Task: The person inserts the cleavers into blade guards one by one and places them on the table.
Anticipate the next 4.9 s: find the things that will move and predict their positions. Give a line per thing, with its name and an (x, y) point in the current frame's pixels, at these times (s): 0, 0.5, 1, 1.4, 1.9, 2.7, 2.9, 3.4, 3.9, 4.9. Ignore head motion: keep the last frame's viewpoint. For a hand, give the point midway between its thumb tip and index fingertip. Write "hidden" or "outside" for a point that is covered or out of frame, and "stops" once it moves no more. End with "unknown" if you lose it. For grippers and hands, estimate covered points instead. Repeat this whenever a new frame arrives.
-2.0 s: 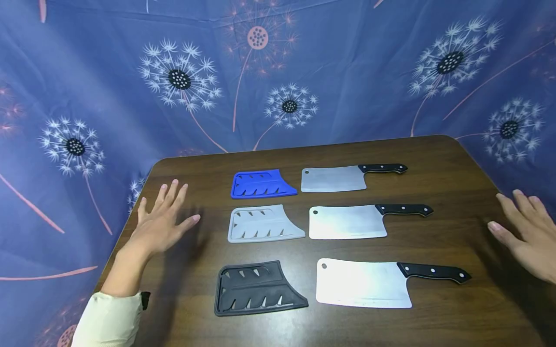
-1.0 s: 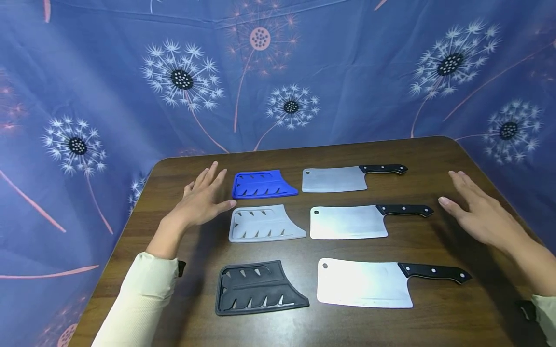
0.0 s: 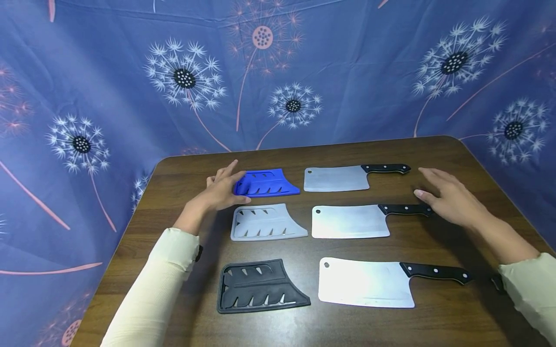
black-handled steel cleaver: (351, 177) (351, 177) (351, 177) (351, 177) (351, 177) (351, 177) (351, 177) (351, 177) (349, 178) (370, 163)
left hand: (252, 185) (255, 182) (260, 181) (262, 179) (265, 177) (271, 180) (272, 181) (273, 182) (273, 184) (271, 178)
right hand: (426, 177) (410, 171) (405, 168) (401, 164) (398, 164) (394, 164) (391, 165) (383, 167) (388, 171) (417, 157)

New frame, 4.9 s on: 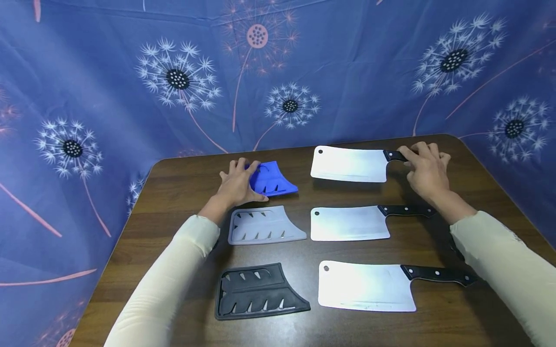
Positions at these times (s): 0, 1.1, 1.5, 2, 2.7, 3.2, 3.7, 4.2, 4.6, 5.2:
blue blade guard: (262, 180) (261, 167) (263, 168) (265, 166) (264, 166) (264, 165) (266, 164) (275, 168) (287, 171) (295, 176)
black-handled steel cleaver: (369, 164) (374, 157) (370, 159) (369, 161) (371, 160) (369, 159) (369, 161) (359, 169) (342, 171) (323, 173)
left hand: (268, 179) (266, 169) (268, 169) (269, 167) (268, 168) (269, 166) (270, 165) (279, 168) (291, 172) (303, 176)
right hand: (417, 157) (430, 147) (424, 149) (422, 149) (424, 151) (424, 151) (424, 153) (413, 159) (393, 161) (365, 167)

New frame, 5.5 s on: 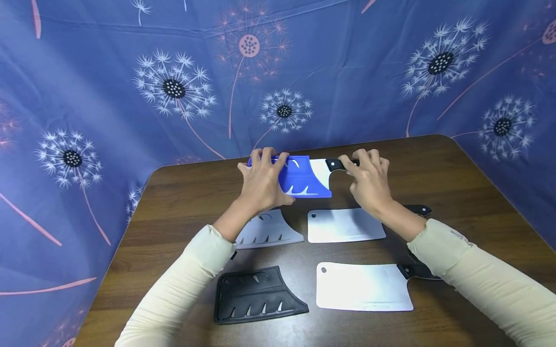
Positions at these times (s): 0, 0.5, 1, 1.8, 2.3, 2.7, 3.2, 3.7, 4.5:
left hand: (296, 176) (297, 176) (298, 179) (298, 186) (298, 188) (297, 187) (289, 187) (282, 201) (264, 230)
right hand: (357, 167) (352, 165) (349, 168) (341, 174) (341, 175) (339, 173) (348, 174) (365, 181) (392, 202)

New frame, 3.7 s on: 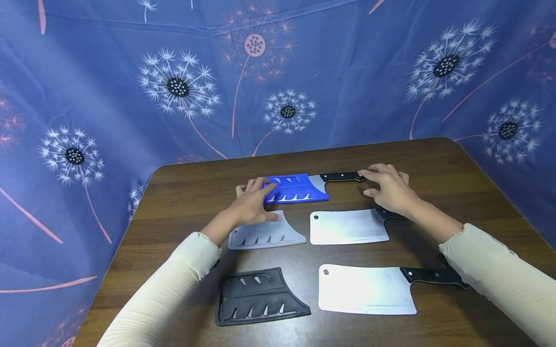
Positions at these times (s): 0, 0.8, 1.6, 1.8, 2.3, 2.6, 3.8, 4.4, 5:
translucent white blade guard: (263, 230) (263, 230) (264, 230) (264, 230) (265, 231) (264, 232) (264, 210) stops
black-handled steel cleaver: (365, 225) (365, 225) (365, 225) (365, 225) (365, 224) (365, 224) (380, 199) stops
left hand: (285, 202) (266, 231) (268, 231) (268, 231) (268, 233) (268, 234) (266, 212) (267, 209) (269, 208)
right hand: (369, 183) (396, 204) (401, 214) (402, 215) (404, 215) (405, 216) (432, 192) stops

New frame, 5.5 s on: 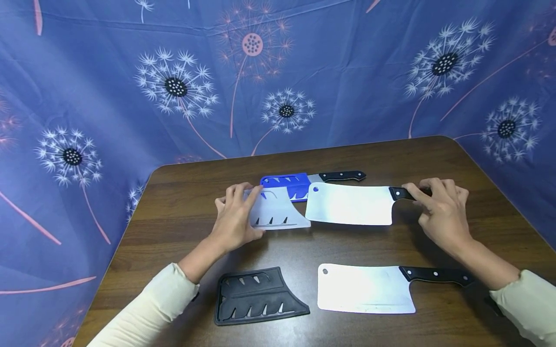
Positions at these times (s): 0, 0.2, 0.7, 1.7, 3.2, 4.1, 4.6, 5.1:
translucent white blade guard: (268, 209) (268, 211) (272, 207) (263, 207) (295, 214) (294, 219) (296, 225) (297, 228)
black-handled steel cleaver: (373, 204) (372, 206) (369, 196) (373, 205) (320, 212) (319, 218) (319, 224) (320, 227)
left hand: (268, 210) (268, 212) (272, 208) (264, 209) (293, 213) (294, 220) (296, 227) (298, 231)
right hand: (425, 196) (424, 199) (423, 195) (428, 199) (364, 201) (355, 206) (355, 211) (353, 215)

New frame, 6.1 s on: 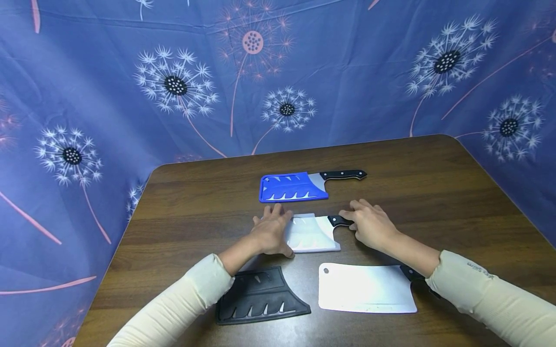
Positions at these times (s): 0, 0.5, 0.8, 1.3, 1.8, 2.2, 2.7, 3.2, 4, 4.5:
left hand: (299, 237) (298, 238) (299, 238) (295, 234) (275, 244) (269, 262) (267, 276) (263, 283) (267, 287) (270, 306)
right hand: (353, 221) (353, 222) (353, 222) (362, 220) (393, 234) (410, 244) (428, 256) (432, 267) (437, 273) (439, 278)

